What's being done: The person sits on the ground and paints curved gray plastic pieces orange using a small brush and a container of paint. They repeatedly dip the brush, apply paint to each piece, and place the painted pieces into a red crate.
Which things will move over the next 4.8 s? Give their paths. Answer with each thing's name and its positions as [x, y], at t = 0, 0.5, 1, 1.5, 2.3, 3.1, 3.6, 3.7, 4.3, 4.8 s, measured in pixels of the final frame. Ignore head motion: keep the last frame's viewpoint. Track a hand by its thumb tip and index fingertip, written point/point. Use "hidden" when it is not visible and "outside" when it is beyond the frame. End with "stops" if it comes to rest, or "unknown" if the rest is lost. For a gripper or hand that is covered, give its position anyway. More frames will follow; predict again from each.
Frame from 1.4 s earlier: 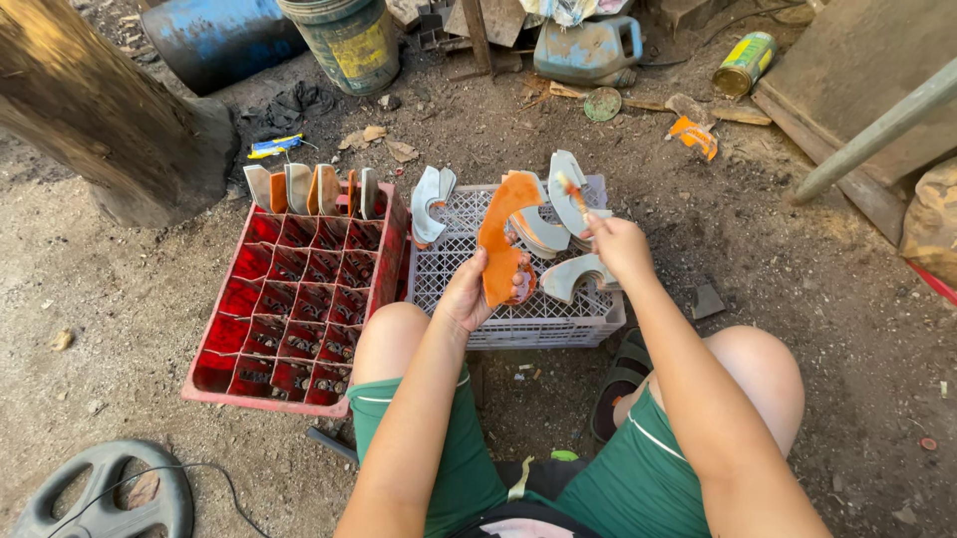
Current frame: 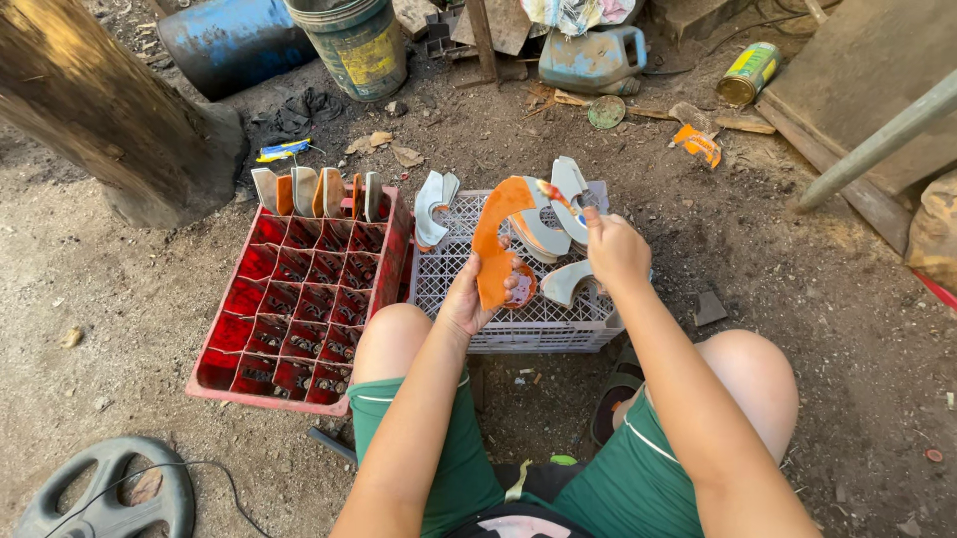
orange painted curved piece: [490, 239] [493, 242] [439, 229] [418, 188] [387, 184] [393, 193] [397, 202] stops
small blue and white brush: [568, 206] [536, 222] [533, 281] [533, 279] [553, 279] stops
left hand: [471, 254]/[504, 243] [472, 252]/[503, 244] [430, 243]/[441, 222] [400, 185]/[422, 172] [377, 171]/[394, 164] [439, 196]/[431, 194] [461, 190]/[458, 183] [465, 198]/[463, 192] [467, 242]/[470, 237] [447, 231]/[451, 225]
right hand: [583, 216]/[583, 228] [564, 228]/[560, 228] [542, 276]/[544, 268] [525, 273]/[533, 255] [394, 146]/[402, 151] [388, 164]/[396, 155] [470, 138]/[470, 133] [542, 154]/[540, 147] outside outside

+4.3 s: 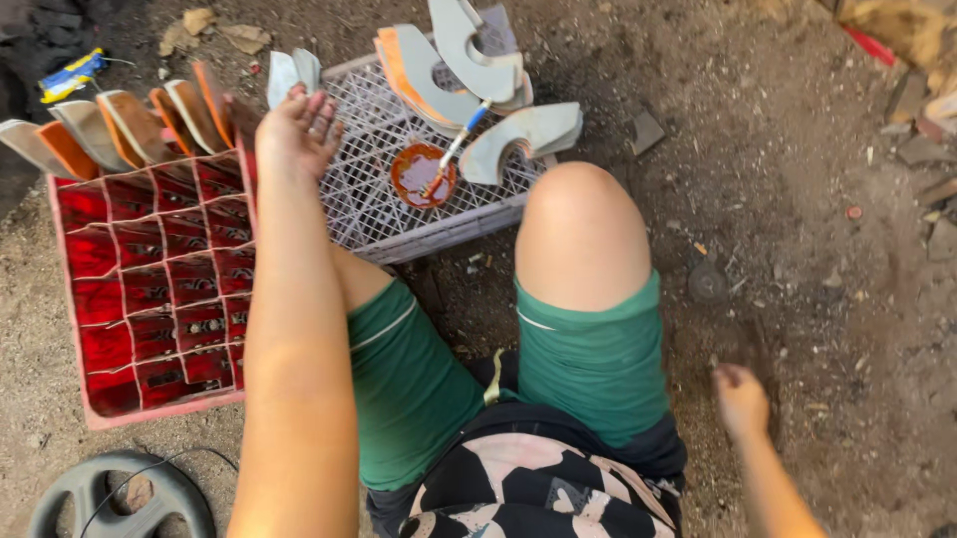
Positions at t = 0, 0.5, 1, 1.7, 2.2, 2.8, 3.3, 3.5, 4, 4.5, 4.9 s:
gray curved plastic piece: [520, 130] [520, 130] [520, 130] [520, 130] [520, 130] [445, 77] [395, 65] [357, 40] [252, 86] [274, 132] [303, 172]
left hand: [298, 96]/[302, 86] [259, 90]/[264, 77] [235, 65]/[242, 57] [263, 52]/[251, 28] [300, 32]/[285, 7] [301, 24]/outside [372, 66]/[383, 62] [373, 117]/[398, 104] [334, 143]/[283, 123] [122, 125]/[1, 110] [194, 61]/[175, 55]
right hand: [717, 368]/[721, 362] [633, 434]/[629, 432] [590, 410]/[586, 409] [589, 54]/[595, 21] [478, 76]/[477, 43] [479, 81]/[465, 45] [430, 46]/[397, 2] [390, 57]/outside [279, 89]/[278, 105] [291, 143]/[293, 150] [308, 144]/[310, 171]

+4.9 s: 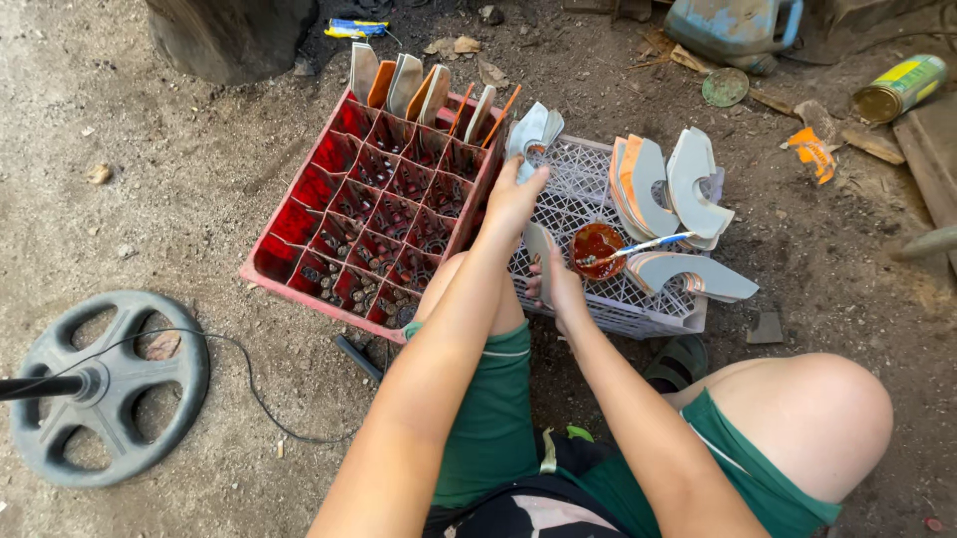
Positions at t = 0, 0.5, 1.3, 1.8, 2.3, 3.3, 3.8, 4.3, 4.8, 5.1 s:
small blue and white brush: [639, 248] [639, 248] [639, 248] [639, 248] [639, 248] [639, 248] [639, 248] [639, 248] [639, 248] [622, 258]
gray curved plastic piece: [541, 260] [546, 216] [528, 204] [570, 199] [571, 192] [610, 156] [600, 164] [646, 218] [610, 196] [593, 194]
left hand: [545, 166]/[524, 152] [540, 165]/[540, 177] [508, 148]/[516, 151] [580, 167]/[549, 150] [547, 145]/[585, 135] [599, 180]/[616, 180] [630, 212]/[633, 206] [651, 275]/[638, 217] [595, 255]/[593, 219] [587, 252]/[576, 224]
right hand: [558, 245]/[537, 259] [559, 233]/[542, 233] [533, 269]/[556, 227] [578, 273]/[604, 215] [601, 253]/[617, 215] [613, 243]/[624, 213] [637, 264]/[659, 225] [744, 168]/[702, 188] [679, 177]/[668, 184] [641, 252]/[636, 250]

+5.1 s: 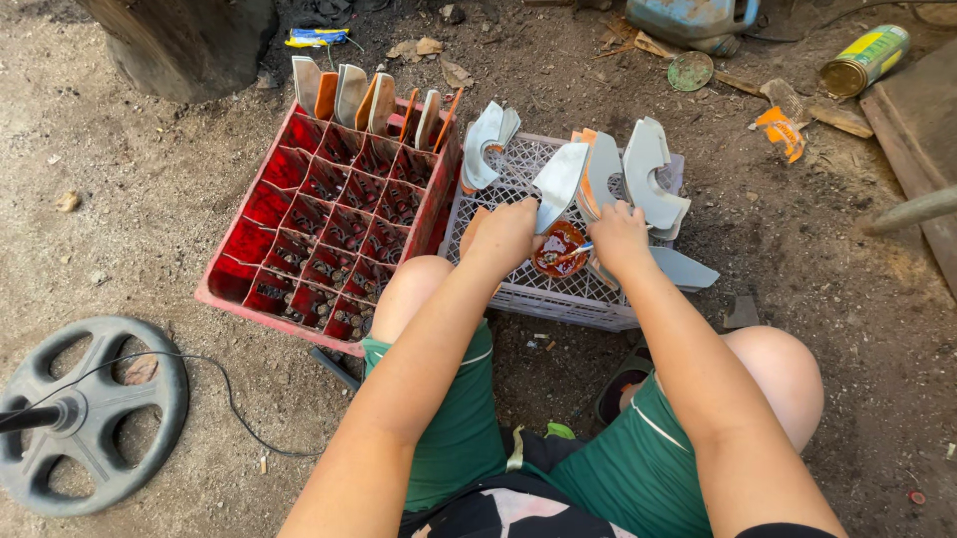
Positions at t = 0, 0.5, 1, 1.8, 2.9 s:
small blue and white brush: [583, 248] [567, 245] [588, 242] [614, 307] [588, 272]
gray curved plastic piece: [556, 185] [559, 187] [558, 186] [538, 192] [539, 170]
left hand: [542, 244]/[530, 217] [542, 243]/[532, 216] [534, 235]/[531, 206] [505, 230]/[510, 206] [507, 214]/[516, 190]
right hand: [601, 240]/[597, 239] [582, 258]/[590, 245] [623, 244]/[620, 238] [640, 253]/[635, 243] [601, 267]/[609, 259]

